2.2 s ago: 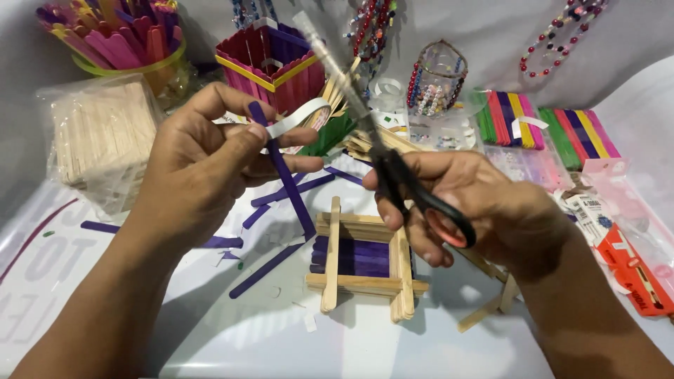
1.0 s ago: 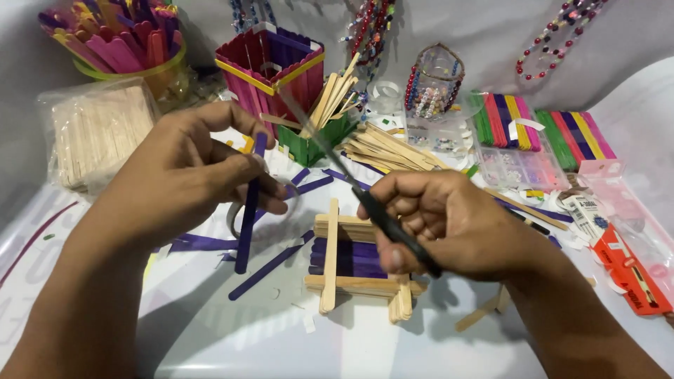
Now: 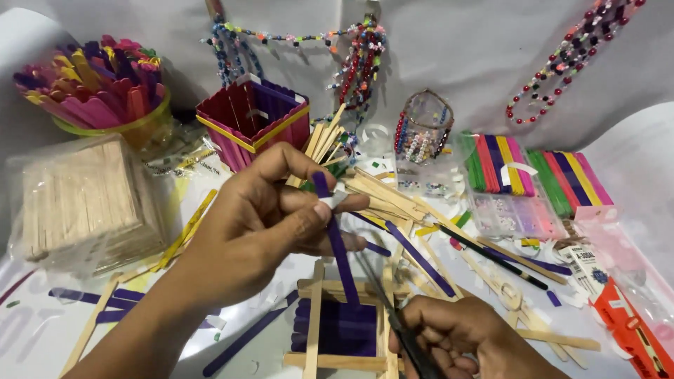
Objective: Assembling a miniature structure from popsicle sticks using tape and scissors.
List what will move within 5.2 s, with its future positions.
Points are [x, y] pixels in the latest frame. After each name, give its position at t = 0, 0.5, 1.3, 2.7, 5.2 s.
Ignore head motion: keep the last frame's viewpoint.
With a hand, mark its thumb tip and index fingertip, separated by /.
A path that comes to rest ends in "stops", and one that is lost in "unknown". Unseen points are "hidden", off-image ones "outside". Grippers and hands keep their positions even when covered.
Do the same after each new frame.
black scissors with red-lined handles: [398, 324] [385, 310] [394, 316] [448, 284] [448, 284]
purple popsicle stick: [336, 240] [340, 251] [367, 283] [334, 205] hidden
thin roll of white tape: [349, 205] [335, 194] [366, 221] [347, 226] [382, 236]
left hand: [327, 211]/[324, 194] [322, 215]/[310, 208] [352, 255]/[334, 249] [321, 189]/[326, 176] unknown
right hand: [421, 325]/[402, 346] outside/[392, 297] [361, 372]/[405, 343] [383, 234]/[355, 215] unknown

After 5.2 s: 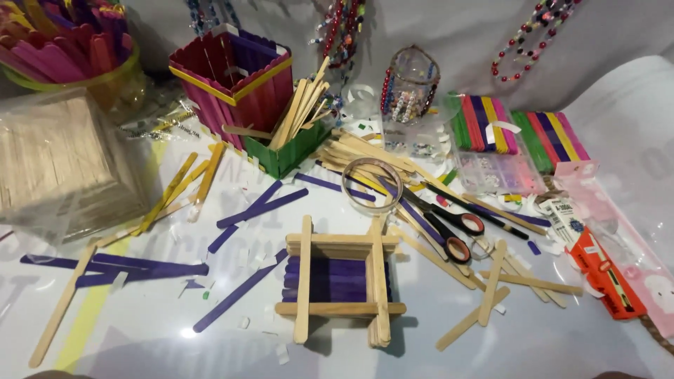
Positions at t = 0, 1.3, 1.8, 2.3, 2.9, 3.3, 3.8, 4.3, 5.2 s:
purple popsicle stick: hidden hidden hidden hidden [355, 81] [362, 158] [386, 211] [327, 135] [307, 104]
thin roll of white tape: [372, 185] [372, 185] [372, 185] [372, 185] [372, 185] [372, 185] [372, 185] [372, 185] [374, 165]

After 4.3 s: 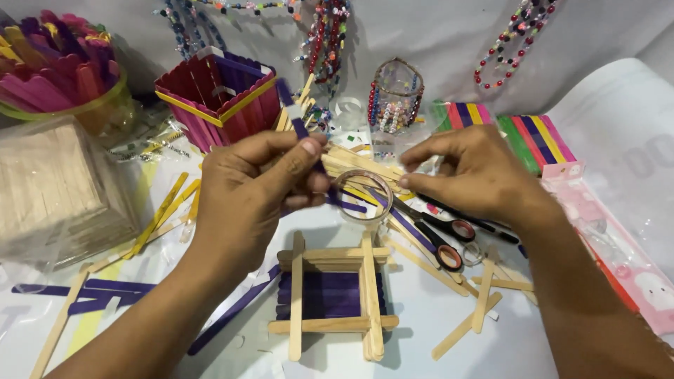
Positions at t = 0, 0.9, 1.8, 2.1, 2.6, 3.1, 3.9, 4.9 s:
purple popsicle stick: [306, 142] [287, 113] [320, 119] [354, 138] [344, 146] [337, 149] [351, 171] [325, 145]
thin roll of white tape: [364, 197] [357, 169] [350, 166] [369, 194] [373, 214] [383, 198] [382, 213] [367, 188]
left hand: [317, 148]/[327, 147] [290, 141]/[314, 129] [348, 200]/[348, 131] [333, 204]/[371, 159] [350, 226]/[357, 168] [338, 192]/[341, 187] [353, 207]/[353, 206] [319, 154]/[339, 169]
right hand: [403, 183]/[400, 163] [381, 197]/[374, 189] [394, 141]/[379, 156] [379, 206]/[402, 203] [411, 212]/[396, 205] [433, 201]/[413, 209] [438, 242]/[399, 207] [417, 191]/[423, 183]

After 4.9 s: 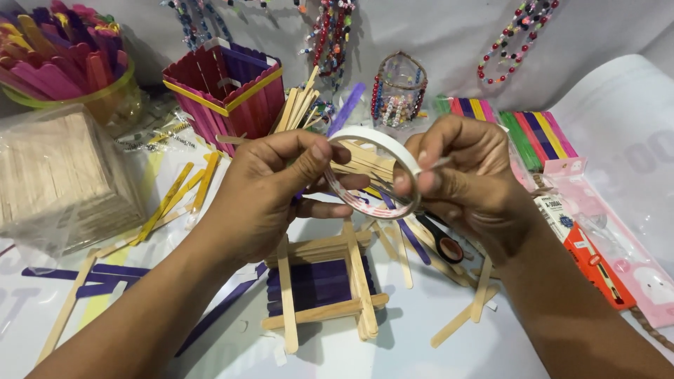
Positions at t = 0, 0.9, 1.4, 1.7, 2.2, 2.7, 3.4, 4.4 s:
purple popsicle stick: [331, 135] [347, 184] [350, 188] [349, 193] [351, 193] [348, 193] [345, 192] [341, 182]
thin roll of white tape: [373, 173] [398, 201] [400, 205] [400, 206] [398, 207] [395, 210] [393, 212] [387, 212]
left hand: [325, 143]/[344, 159] [358, 180]/[368, 159] [361, 178]/[364, 185] [365, 182]/[363, 190] [364, 184]/[366, 192] [355, 179]/[358, 192] [355, 176]/[360, 195] [344, 163]/[351, 181]
right hand: [421, 179]/[427, 172] [373, 179]/[373, 174] [370, 185]/[373, 176] [369, 187]/[372, 177] [365, 182]/[369, 176] [360, 196]/[362, 182] [362, 199]/[363, 180] [374, 181]/[367, 169]

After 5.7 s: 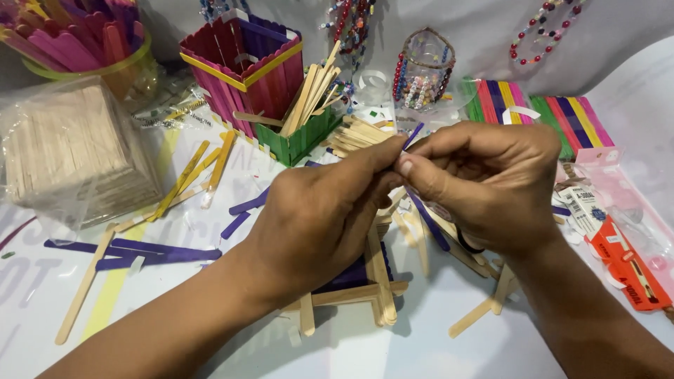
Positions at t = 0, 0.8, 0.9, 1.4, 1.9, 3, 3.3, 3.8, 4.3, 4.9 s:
black scissors with red-lined handles: [468, 242] [468, 242] [468, 242] [468, 242] [468, 242] [478, 124] [427, 182] [383, 188] [379, 172] [369, 176]
purple popsicle stick: [394, 161] [392, 172] [394, 174] [394, 182] [320, 160] [342, 149] [341, 147] [331, 143] [330, 130] [349, 153]
thin roll of white tape: [402, 193] [420, 196] [422, 196] [433, 198] [369, 118] [360, 114] [367, 111] [357, 102] [360, 99] [379, 122]
left hand: [390, 182]/[394, 141] [396, 177]/[410, 152] [401, 179]/[417, 157] [403, 175]/[396, 171] [319, 108]/[321, 118] [325, 115]/[315, 122] [321, 114]/[307, 116] [310, 101]/[299, 110] [307, 91]/[302, 104] [333, 111]/[325, 126]
right hand: [399, 161]/[410, 160] [403, 167]/[411, 153] [408, 173]/[411, 164] [400, 174]/[398, 168] [466, 195]/[468, 196] [516, 167]/[493, 138] [467, 228]/[429, 213] [407, 240]/[385, 215] [392, 232]/[379, 188] [354, 241]/[362, 196]

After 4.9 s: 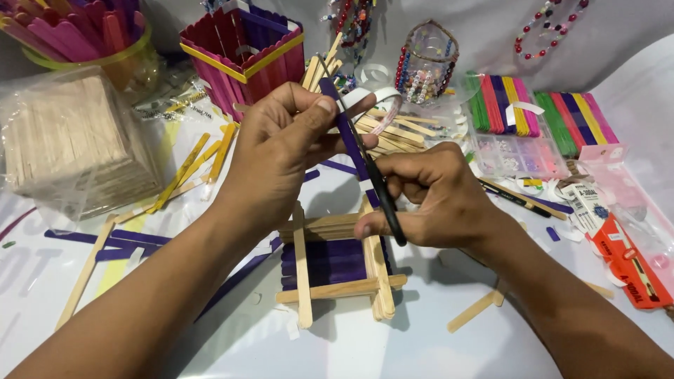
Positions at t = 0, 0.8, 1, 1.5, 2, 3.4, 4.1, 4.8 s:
black scissors with red-lined handles: [371, 168] [402, 149] [439, 160] [417, 184] [448, 224] stops
purple popsicle stick: [351, 145] [348, 147] [345, 146] [347, 145] [367, 108] [364, 230] stops
thin roll of white tape: [381, 114] [364, 154] [357, 160] [353, 164] [339, 175] hidden hidden hidden
left hand: [335, 102]/[327, 117] [331, 115]/[321, 117] [332, 111]/[323, 119] [327, 108]/[326, 115] [311, 83]/[315, 95] [399, 199]/[388, 210] [395, 203]/[390, 202] [393, 198]/[378, 224]
right hand: [354, 235]/[364, 189] [427, 207]/[387, 176] [452, 208]/[469, 180] [450, 218]/[456, 203] [419, 155]/[417, 154] [395, 178]/[405, 173] [398, 169]/[402, 166] [396, 173]/[402, 165]

